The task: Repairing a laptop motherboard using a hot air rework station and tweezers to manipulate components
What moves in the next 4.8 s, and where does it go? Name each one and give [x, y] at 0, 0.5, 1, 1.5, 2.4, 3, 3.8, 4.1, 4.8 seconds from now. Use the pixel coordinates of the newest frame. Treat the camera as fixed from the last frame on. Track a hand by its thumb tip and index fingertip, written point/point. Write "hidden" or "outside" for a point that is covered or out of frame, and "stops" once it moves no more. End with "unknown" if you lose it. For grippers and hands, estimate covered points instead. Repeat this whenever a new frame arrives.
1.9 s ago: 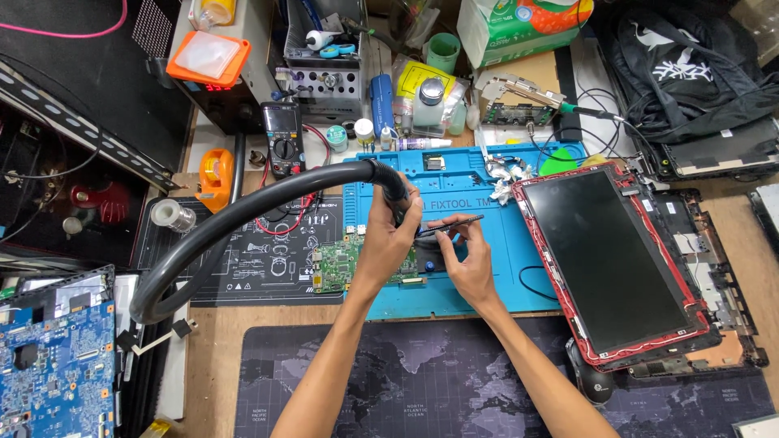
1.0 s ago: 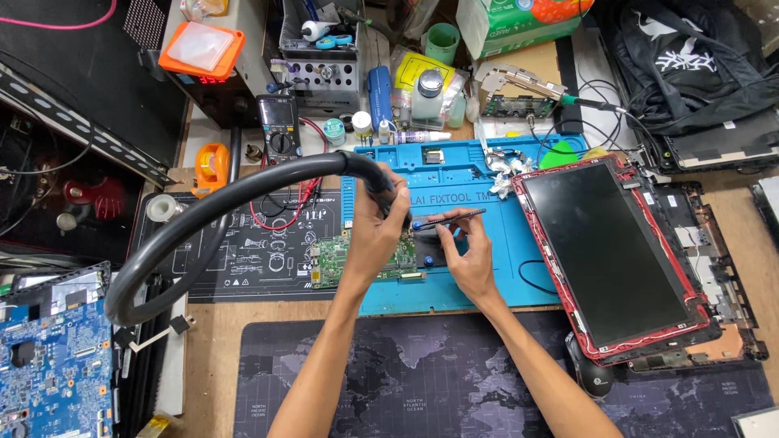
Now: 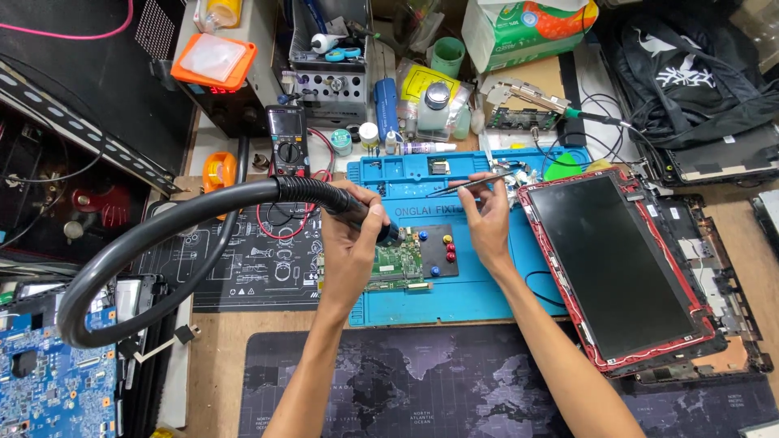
black hot air gun with hose: [358, 214] [357, 213] [353, 213] [354, 213] [389, 212] [396, 208] [396, 209] [392, 209] [333, 227]
metal tweezers: [472, 184] [465, 174] [465, 170] [465, 169] [469, 225] [456, 234] [453, 236] [452, 236] [474, 183]
left hand: [378, 205]/[364, 200] [377, 203]/[362, 197] [372, 203]/[357, 198] [374, 205]/[360, 200] [411, 210]/[402, 201] [415, 206]/[410, 201] [415, 208]/[409, 204] [412, 205]/[406, 199] [354, 214]/[331, 210]
right hand: [460, 187]/[469, 177] [455, 178]/[464, 166] [457, 175]/[463, 164] [457, 175]/[464, 163] [459, 230]/[466, 220] [443, 240]/[450, 232] [443, 240]/[448, 234] [444, 239]/[447, 236] [464, 185]/[470, 179]

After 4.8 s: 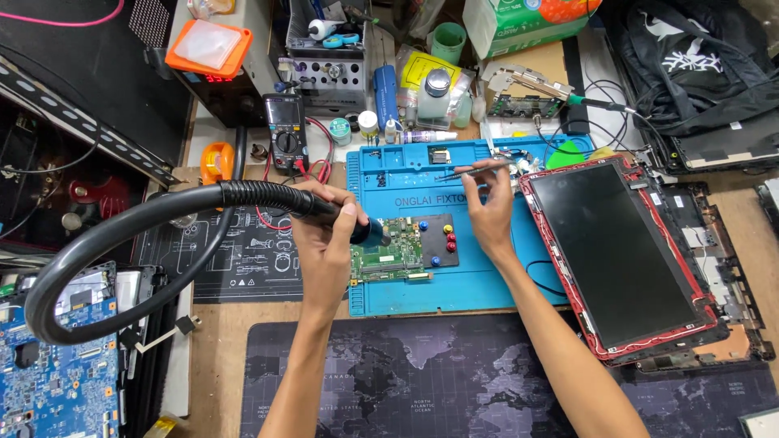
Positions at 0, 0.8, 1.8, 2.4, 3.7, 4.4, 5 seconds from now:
black hot air gun with hose: [332, 215] [336, 213] [342, 213] [344, 213] [351, 215] [397, 198] [400, 198]
metal tweezers: [475, 172] [468, 164] [471, 163] [466, 166] [477, 174] [467, 228] [470, 224]
left hand: [353, 202]/[330, 198] [355, 203]/[334, 201] [361, 200]/[338, 198] [362, 201]/[342, 198] [369, 204]/[351, 200] [418, 199]/[410, 193] [420, 199]/[414, 198]
right hand: [465, 173]/[471, 167] [457, 168]/[460, 160] [458, 168]/[464, 160] [453, 170]/[458, 163] [466, 177]/[473, 170] [453, 231]/[453, 225] [461, 228]/[459, 221]

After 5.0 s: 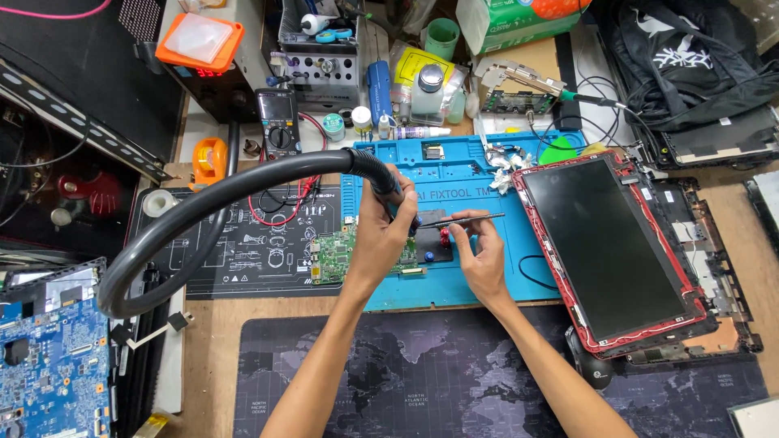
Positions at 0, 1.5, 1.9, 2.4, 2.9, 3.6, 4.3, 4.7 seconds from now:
metal tweezers: [463, 220] [452, 228] stops
right hand: [453, 224]/[451, 217] [445, 231]/[440, 227] stops

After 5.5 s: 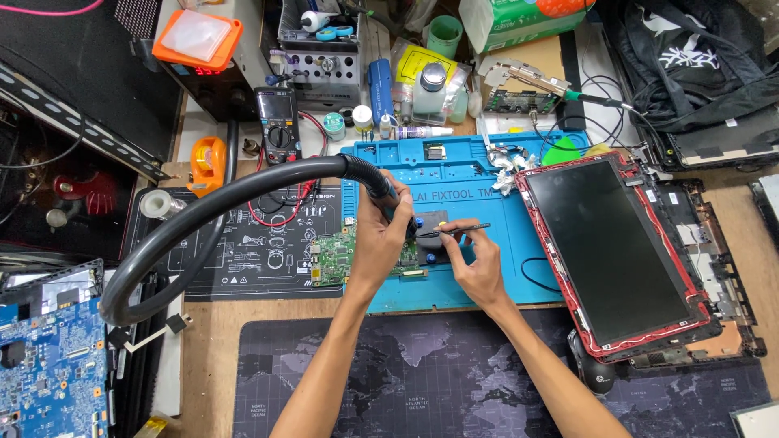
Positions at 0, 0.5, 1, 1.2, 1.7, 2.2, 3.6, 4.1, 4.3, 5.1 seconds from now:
black hot air gun with hose: [387, 200] [386, 200] [386, 200] [387, 198] [370, 197] [369, 202] [379, 199] stops
metal tweezers: [452, 230] [452, 230] [452, 230] [452, 231] [458, 227] [464, 162] [451, 233] stops
left hand: [408, 197]/[403, 195] [407, 197]/[403, 193] [407, 198]/[402, 195] [406, 196]/[402, 192] [394, 192]/[385, 186] [392, 200]/[386, 190] [400, 196]/[395, 191] [401, 195]/[395, 189] [400, 196]/[392, 188] [402, 197]/[397, 192]
right hand: [446, 232]/[442, 231] [445, 233]/[442, 231] [446, 232]/[442, 231] [444, 233]/[441, 231] [450, 230]/[448, 228] [458, 165]/[457, 161] [441, 235]/[439, 232] stops

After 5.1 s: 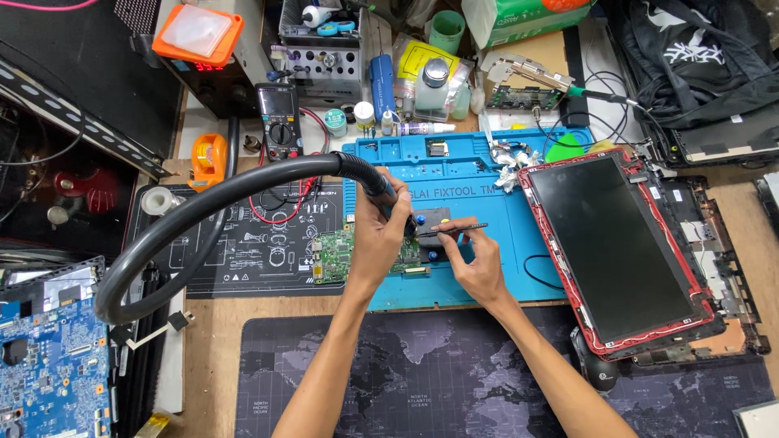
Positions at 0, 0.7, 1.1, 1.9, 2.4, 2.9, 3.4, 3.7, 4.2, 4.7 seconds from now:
black hot air gun with hose: [383, 197] [384, 197] [358, 202] [324, 209] [322, 208] [324, 209] [327, 208] [330, 208] [330, 210] [325, 213]
metal tweezers: [450, 230] [451, 230] [462, 219] [469, 165] [463, 167] stops
left hand: [404, 194]/[400, 189] [404, 193]/[399, 186] [382, 195]/[371, 188] [346, 195]/[323, 194] [346, 195]/[323, 192] [349, 198]/[324, 195] [352, 196]/[328, 194] [354, 196]/[329, 193] [353, 197]/[330, 195] [348, 198]/[323, 194]
right hand: [443, 232]/[439, 229] [443, 231]/[440, 229] [456, 221]/[454, 217] [460, 166]/[461, 161] [458, 166]/[458, 162] stops

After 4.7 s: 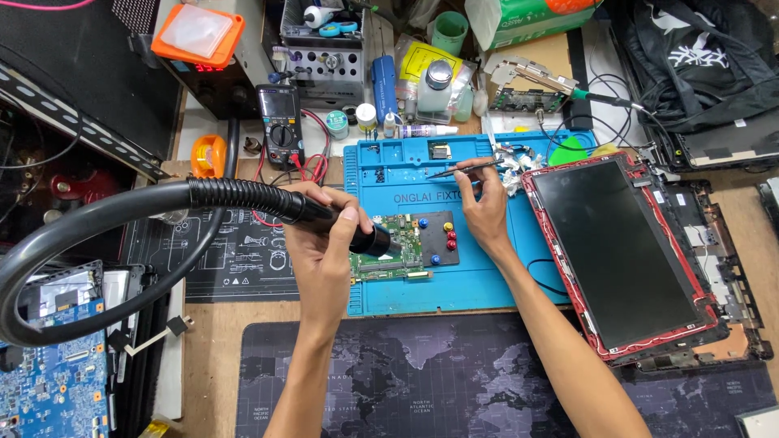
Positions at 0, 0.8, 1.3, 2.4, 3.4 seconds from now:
black hot air gun with hose: [329, 220] [330, 221] [328, 221] [403, 216] [255, 189]
metal tweezers: [464, 170] [461, 169] [486, 171] [480, 228] [480, 228]
left hand: [352, 205]/[326, 201] [353, 204]/[329, 199] [351, 205]/[327, 203] [403, 245]/[377, 198] [239, 238]/[208, 211]
right hand: [458, 170]/[457, 167] [457, 171]/[455, 167] [485, 169]/[474, 158] [401, 222]/[370, 224] [261, 316]/[251, 303]

